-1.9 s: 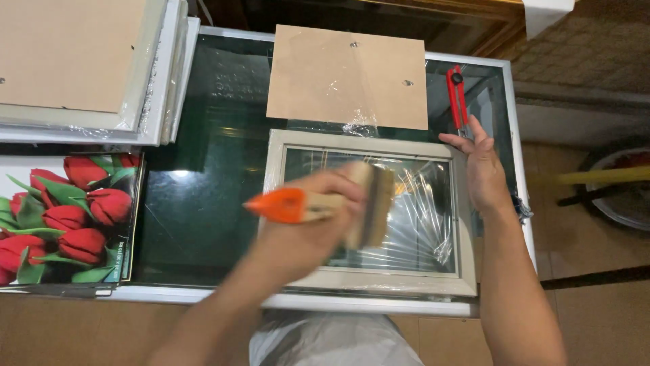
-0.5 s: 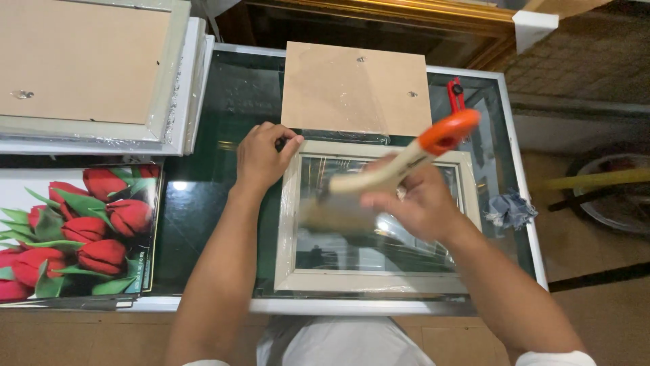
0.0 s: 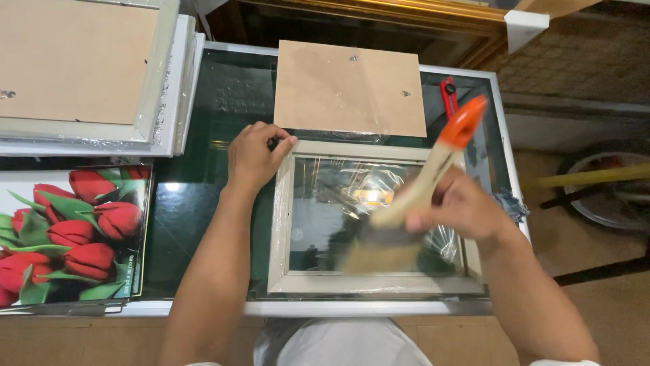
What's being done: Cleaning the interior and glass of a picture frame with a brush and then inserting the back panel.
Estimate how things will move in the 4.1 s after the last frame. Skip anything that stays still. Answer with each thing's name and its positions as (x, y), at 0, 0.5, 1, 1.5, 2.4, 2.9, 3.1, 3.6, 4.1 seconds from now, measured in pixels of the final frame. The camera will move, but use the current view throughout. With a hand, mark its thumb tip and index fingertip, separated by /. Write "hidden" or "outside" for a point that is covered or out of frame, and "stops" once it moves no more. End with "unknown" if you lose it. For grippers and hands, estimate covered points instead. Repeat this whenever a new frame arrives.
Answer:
paintbrush with orange-tipped handle: (414, 198) (427, 237) (445, 181) (503, 185) (415, 202) (517, 233) (335, 274) (519, 207) (323, 147)
left hand: (291, 142)/(285, 143) (291, 143)/(286, 144) (291, 143)/(284, 144) (284, 138)/(283, 138) (288, 140)/(285, 141) (287, 141)/(285, 141) (285, 140)/(282, 140) (278, 135)/(278, 127) (280, 137)/(280, 129)
right hand: (405, 229)/(402, 208) (427, 269)/(415, 252) (440, 177)/(438, 172) (477, 188)/(482, 164) (396, 213)/(409, 178) (493, 227)/(509, 205) (322, 284)/(315, 250) (501, 202)/(516, 178) (304, 156)/(314, 125)

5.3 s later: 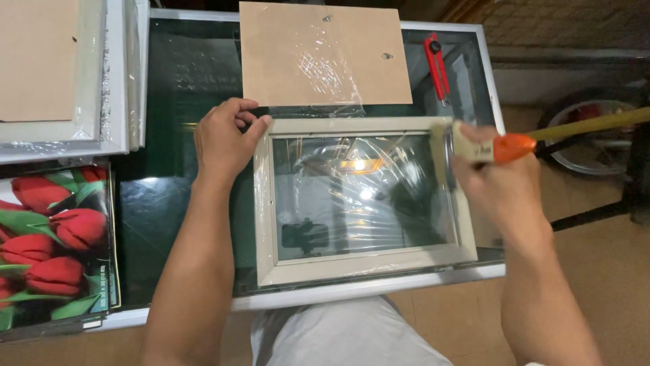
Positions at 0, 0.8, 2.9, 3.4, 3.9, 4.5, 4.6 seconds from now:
paintbrush with orange-tipped handle: (473, 150) (555, 165) (496, 92) stops
red tulip print: (49, 245) (49, 245) (49, 245) hidden hidden (401, 222) (381, 213)
right hand: (462, 158)/(461, 132) (545, 164)/(549, 151) (442, 213)/(453, 181) (441, 216)/(448, 184) (440, 228)/(444, 189) (474, 184)/(468, 167) (462, 181)/(448, 164)

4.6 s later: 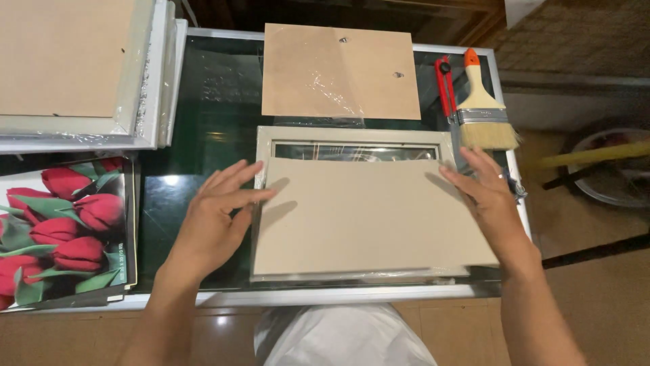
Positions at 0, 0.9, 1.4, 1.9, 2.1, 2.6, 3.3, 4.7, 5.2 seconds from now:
red tulip print: (371, 216) (355, 202) (357, 207) stops
clear plastic film: (328, 89) (328, 89) (309, 84) (345, 66) (349, 69) (369, 77) (377, 130) (343, 204) (353, 198)
left hand: (249, 209)/(273, 192) (298, 198)/(284, 156) (284, 110)/(277, 95) (302, 90)/(283, 73) (307, 72)/(301, 70) (322, 90)/(323, 81) (312, 110)/(313, 104) (334, 140)/(336, 111) (350, 95)/(329, 45)
right hand: (457, 193)/(443, 176) (392, 201)/(397, 163) (318, 102)/(330, 87) (411, 57)/(397, 61) (405, 58)/(407, 57) (434, 74)/(433, 64) (474, 142)/(476, 137) (404, 287)/(397, 261) (365, 281)/(360, 259)

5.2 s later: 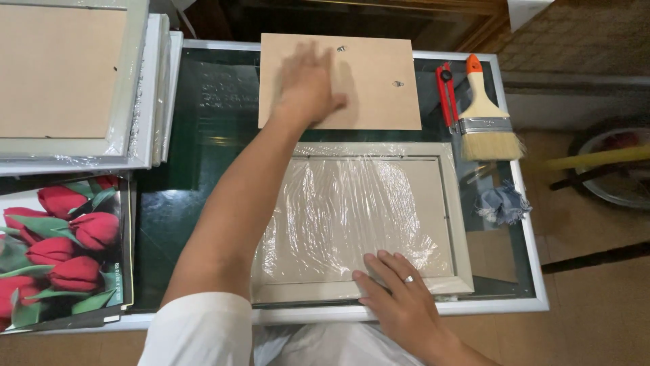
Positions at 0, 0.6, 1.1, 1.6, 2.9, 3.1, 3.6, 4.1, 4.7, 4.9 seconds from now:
brown backing board with metal hangers: (339, 82) (331, 69) (353, 233) (379, 237) (358, 222) (355, 222) (352, 219) (349, 214) stops
clear plastic film: (345, 216) (352, 216) (342, 160) (342, 160) hidden hidden hidden hidden hidden hidden
left hand: (344, 102)/(320, 52) (267, 41)/(258, 45) (273, 212)/(272, 207) (330, 301)/(320, 241) (321, 287)/(336, 257) (328, 287)/(329, 253) (333, 280)/(291, 234) (306, 258)/(291, 226) (270, 205)/(270, 213) (285, 173)/(285, 177)
right hand: (362, 297)/(356, 275) (361, 296)/(357, 275) (365, 299)/(365, 292) (366, 301)/(366, 291) (379, 300)/(383, 299) (421, 278)/(437, 247) (410, 273)/(432, 234) (421, 261)/(431, 228) (446, 205)/(450, 209) (437, 174)/(440, 176)

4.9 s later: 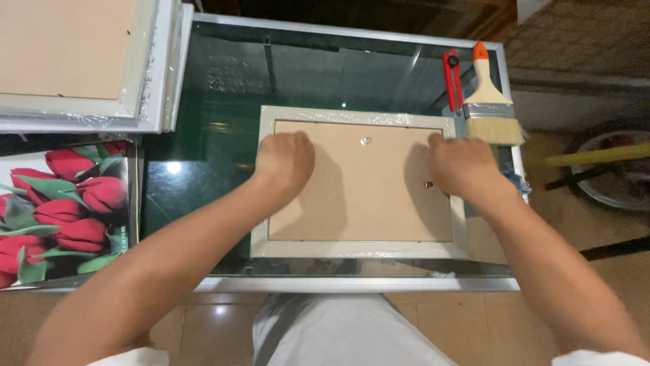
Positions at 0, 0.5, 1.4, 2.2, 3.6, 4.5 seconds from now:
left hand: (294, 154)/(293, 158) (310, 122)/(304, 130) (295, 239)/(299, 239) (260, 188)/(257, 194) (319, 130)/(319, 137) (303, 260)/(289, 256)
right hand: (441, 157)/(444, 160) (420, 132)/(422, 135) (427, 245)/(419, 244) (450, 187)/(451, 194) (407, 136)/(409, 134) (423, 245)/(424, 252)

